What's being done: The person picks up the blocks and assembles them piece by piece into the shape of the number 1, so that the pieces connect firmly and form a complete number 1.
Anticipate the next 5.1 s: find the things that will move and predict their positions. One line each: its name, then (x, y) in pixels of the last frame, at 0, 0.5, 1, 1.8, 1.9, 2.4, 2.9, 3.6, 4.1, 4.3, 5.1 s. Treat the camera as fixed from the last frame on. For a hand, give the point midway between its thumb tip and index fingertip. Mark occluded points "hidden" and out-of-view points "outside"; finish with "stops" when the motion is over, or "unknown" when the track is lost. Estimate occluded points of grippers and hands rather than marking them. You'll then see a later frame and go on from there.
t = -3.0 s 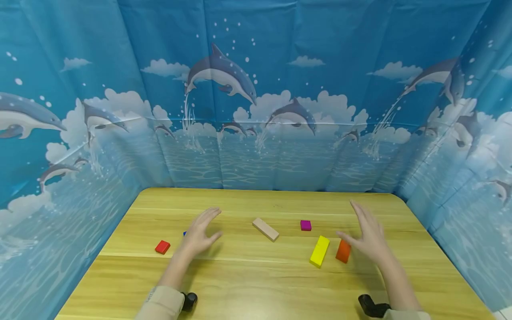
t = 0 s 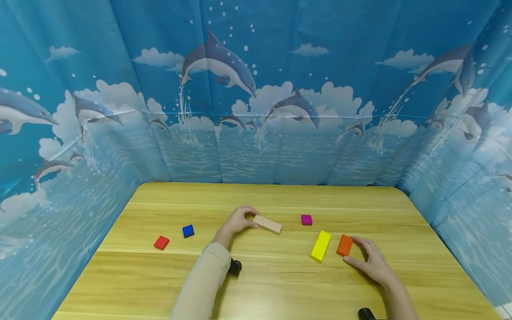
long natural wood block: (267, 224) (267, 224) (265, 220) (267, 239) (268, 243) (268, 261) (268, 269) (269, 272) (270, 275) stops
left hand: (268, 220) (268, 220) (264, 220) (265, 240) (265, 244) (265, 263) (266, 270) (266, 274) (267, 278) stops

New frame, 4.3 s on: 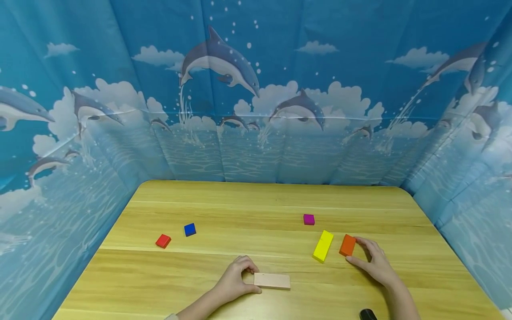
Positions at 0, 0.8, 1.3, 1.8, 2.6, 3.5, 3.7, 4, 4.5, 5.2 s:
orange rectangular block: (347, 245) (346, 243) (319, 237) (293, 244) (274, 258) stops
right hand: (359, 247) (356, 245) (329, 240) (302, 246) (284, 257) stops

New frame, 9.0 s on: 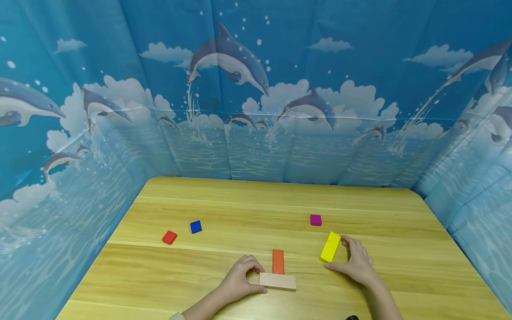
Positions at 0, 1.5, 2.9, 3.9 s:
long yellow block: (330, 247) (306, 226) (278, 229) (279, 227)
right hand: (341, 250) (316, 230) (289, 231) (288, 229)

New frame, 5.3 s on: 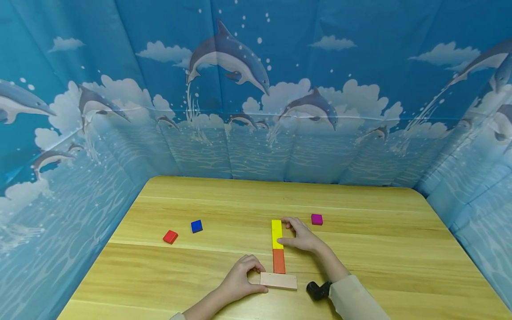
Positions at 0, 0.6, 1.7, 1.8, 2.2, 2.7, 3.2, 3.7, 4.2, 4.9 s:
magenta square block: (317, 220) (317, 220) (317, 220) (317, 220) (317, 220) (317, 220) (316, 219) (315, 218) (315, 215) (295, 210)
right hand: (286, 230) (286, 229) (323, 212) (327, 212) (330, 216) (328, 220) (327, 220) (326, 220) (326, 216) (305, 209)

